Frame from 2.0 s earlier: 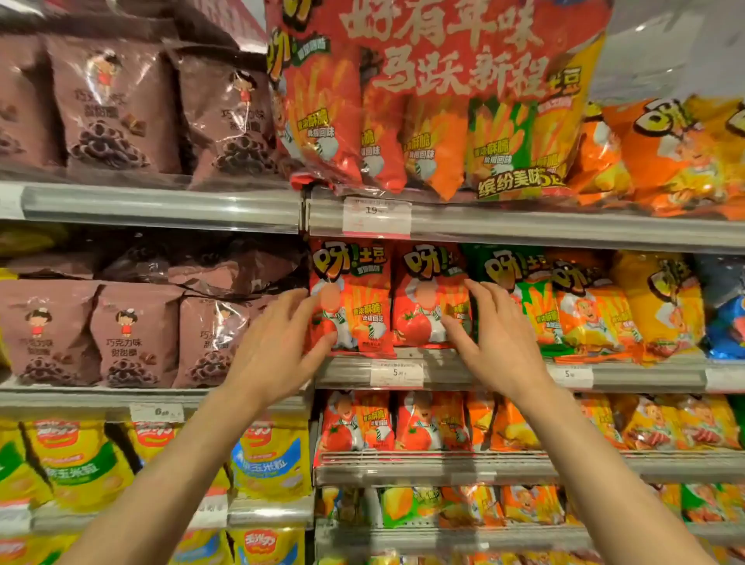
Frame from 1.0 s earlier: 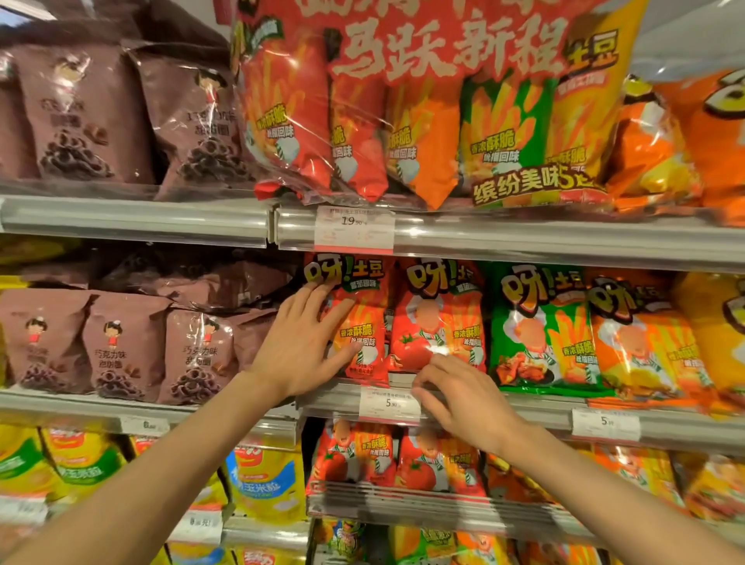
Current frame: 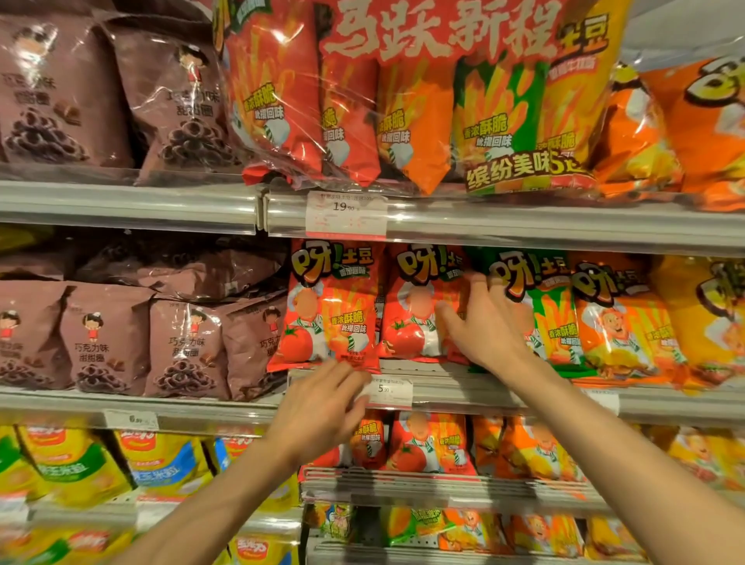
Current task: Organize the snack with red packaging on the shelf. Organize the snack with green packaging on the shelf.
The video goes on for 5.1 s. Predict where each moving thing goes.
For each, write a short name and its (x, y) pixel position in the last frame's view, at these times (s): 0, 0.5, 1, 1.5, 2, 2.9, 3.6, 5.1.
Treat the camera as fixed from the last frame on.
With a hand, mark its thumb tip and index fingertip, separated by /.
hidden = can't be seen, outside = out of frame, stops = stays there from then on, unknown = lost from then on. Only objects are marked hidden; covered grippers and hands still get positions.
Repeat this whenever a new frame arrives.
green potato stick bag: (538, 309) (538, 309) (538, 309) (538, 309) (538, 309) (538, 309) (532, 308) (520, 306)
left hand: (366, 398)/(365, 383) (372, 404)/(369, 382) (372, 403)/(369, 377) (375, 425)/(371, 393) (500, 473)/(480, 441) (576, 409)/(565, 390) (580, 406)/(569, 387) (581, 409)/(572, 386)
right hand: (441, 303)/(467, 279) (416, 304)/(450, 269) (409, 308)/(442, 275) (446, 408)/(458, 370) (638, 475)/(630, 473) (634, 379)/(631, 377) (550, 318)/(570, 251) (642, 322)/(666, 263)

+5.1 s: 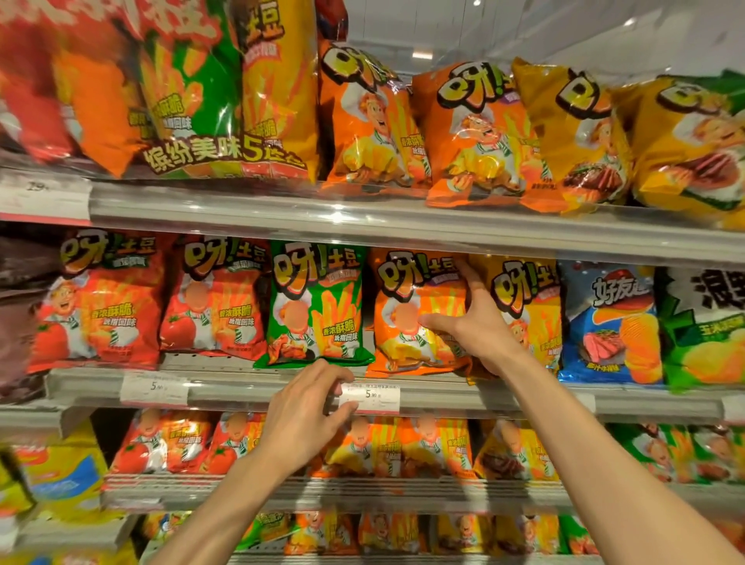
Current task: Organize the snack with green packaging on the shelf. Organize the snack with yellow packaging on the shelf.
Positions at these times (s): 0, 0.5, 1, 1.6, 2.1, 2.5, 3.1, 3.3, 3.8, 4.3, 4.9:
orange potato stick bag: (421, 312) (409, 308) stops
yellow potato stick bag: (523, 312) (523, 312) (523, 312) (523, 312) (523, 312) (523, 312) (523, 312) (511, 315) stops
left hand: (356, 404)/(352, 382) (354, 406)/(350, 381) (356, 416)/(350, 388) (395, 500)/(379, 455) (547, 473)/(517, 436) (551, 424)/(541, 396) (554, 415)/(541, 392) (552, 415)/(541, 390) (549, 415)/(538, 389) (551, 417)/(542, 391) (560, 419)/(552, 392)
right hand: (420, 317)/(455, 261) (404, 318)/(447, 263) (420, 376)/(455, 328) (510, 511)/(520, 476) (688, 480)/(672, 455) (663, 418)/(663, 409) (608, 358)/(607, 346) (547, 329)/(553, 280) (531, 314)/(546, 266) (560, 319)/(570, 271) (627, 369)/(635, 310)

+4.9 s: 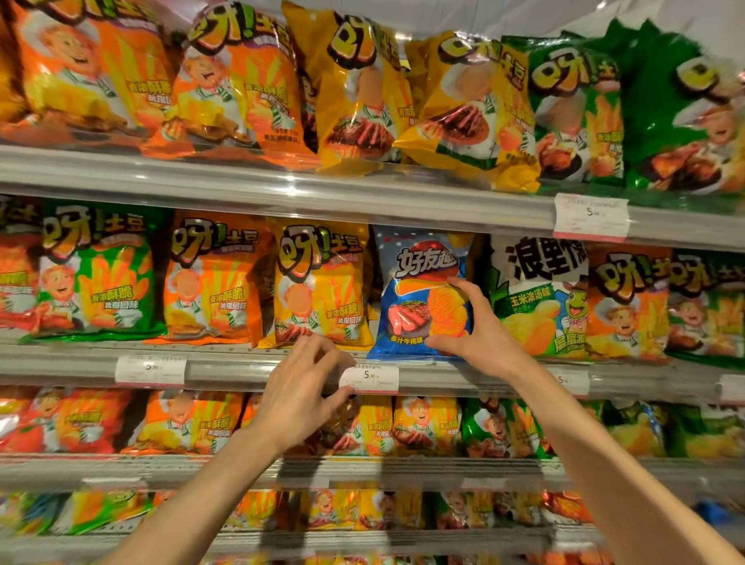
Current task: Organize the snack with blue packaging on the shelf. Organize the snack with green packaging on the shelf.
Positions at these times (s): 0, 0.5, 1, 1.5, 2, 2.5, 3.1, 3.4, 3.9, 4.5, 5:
left hand: (353, 392)/(348, 365) (352, 391)/(347, 364) (354, 394)/(349, 362) (364, 436)/(357, 393) (468, 480)/(449, 442) (565, 412)/(544, 389) (560, 394)/(541, 374) (549, 396)/(542, 373) (549, 395)/(543, 373) (559, 397)/(554, 373) (561, 396)/(553, 371)
right hand: (427, 341)/(445, 281) (427, 335)/(453, 275) (432, 347)/(467, 303) (443, 443)/(466, 402) (559, 491)/(568, 461) (686, 429)/(679, 412) (633, 391)/(647, 389) (604, 337)/(606, 301) (554, 319)/(568, 253) (634, 317)/(635, 290) (640, 320)/(668, 261)

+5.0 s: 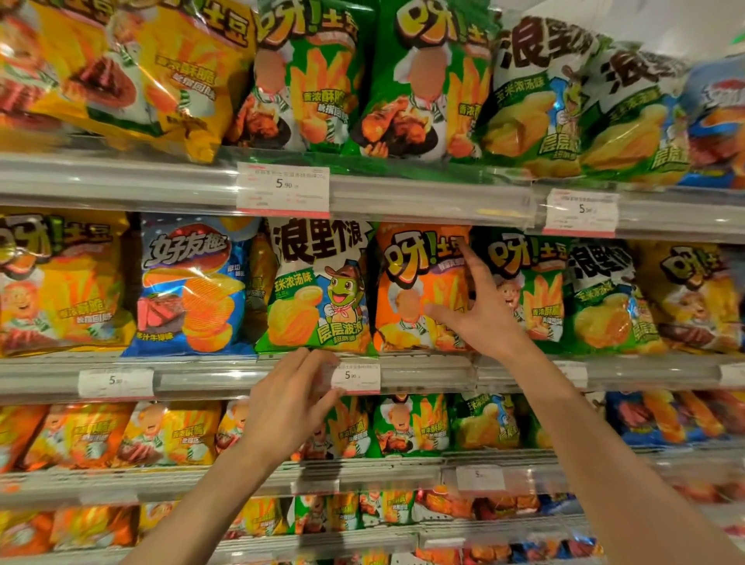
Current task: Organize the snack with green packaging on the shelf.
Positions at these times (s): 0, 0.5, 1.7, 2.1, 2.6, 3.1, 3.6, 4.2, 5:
left hand: (342, 393)/(334, 365) (342, 392)/(334, 365) (469, 479)/(451, 448) (575, 437)/(538, 406) (545, 393)/(540, 365) (543, 388)/(539, 363) (546, 388)/(542, 363) (548, 388)/(543, 362) (565, 383)/(555, 361)
right hand: (424, 306)/(458, 239) (423, 305)/(475, 244) (591, 489)/(578, 463) (694, 446)/(675, 432) (614, 389)/(609, 371) (612, 335)/(601, 310) (537, 312)/(549, 246) (535, 317)/(544, 252) (654, 312)/(656, 269)

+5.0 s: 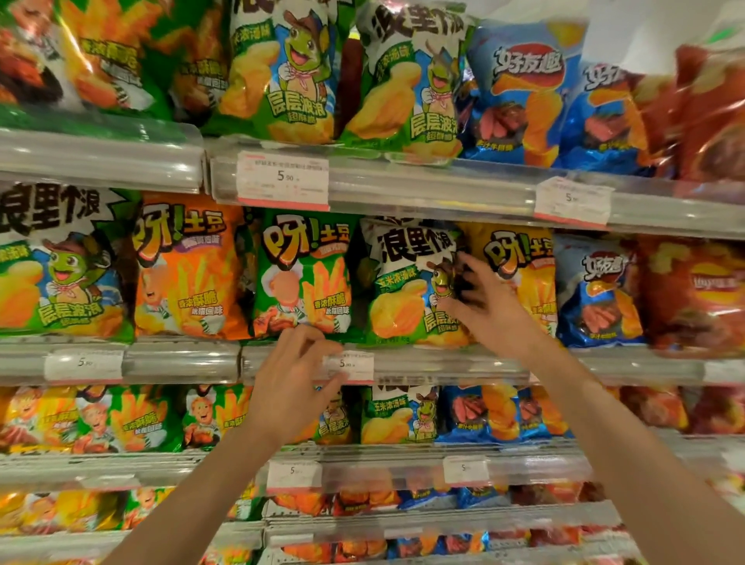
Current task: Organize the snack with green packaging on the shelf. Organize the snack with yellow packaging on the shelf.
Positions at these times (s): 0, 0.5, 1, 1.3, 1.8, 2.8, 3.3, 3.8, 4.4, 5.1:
left hand: (344, 376)/(336, 351) (341, 376)/(337, 349) (336, 377)/(334, 349) (336, 376)/(334, 347) (343, 415)/(337, 375) (531, 440)/(505, 410) (542, 382)/(534, 361) (531, 382)/(529, 356) (531, 383)/(530, 355) (538, 381)/(533, 354)
right hand: (439, 300)/(457, 254) (416, 301)/(437, 240) (411, 309)/(435, 247) (412, 307)/(437, 247) (418, 404)/(438, 356) (624, 451)/(614, 433) (601, 379)/(594, 367) (604, 354)/(595, 340) (549, 306)/(555, 252) (549, 309)/(559, 251)

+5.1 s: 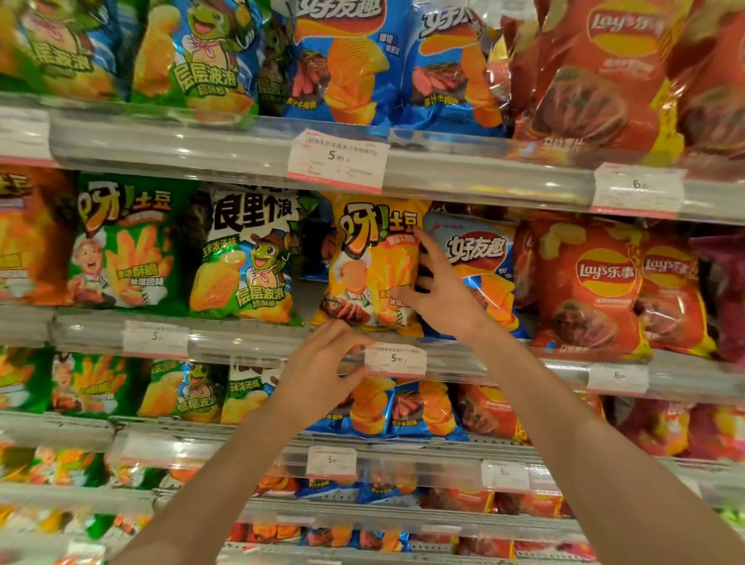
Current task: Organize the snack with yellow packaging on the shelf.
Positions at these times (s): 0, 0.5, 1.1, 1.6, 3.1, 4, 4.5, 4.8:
blue chip bag: (475, 274) (475, 274) (470, 277) (467, 275) (459, 274) stops
left hand: (370, 371)/(370, 342) (370, 371)/(370, 344) (394, 373)/(388, 345) (394, 371)/(387, 345) (390, 373)/(389, 344) (389, 388)/(379, 353) (291, 365)/(294, 331) (287, 319)/(292, 280)
right hand: (394, 293)/(415, 229) (419, 282)/(429, 241) (472, 290)/(504, 262) (457, 287)/(515, 250) (472, 318)/(483, 266) (463, 397)/(476, 357) (415, 407)/(434, 376) (425, 353)/(438, 327)

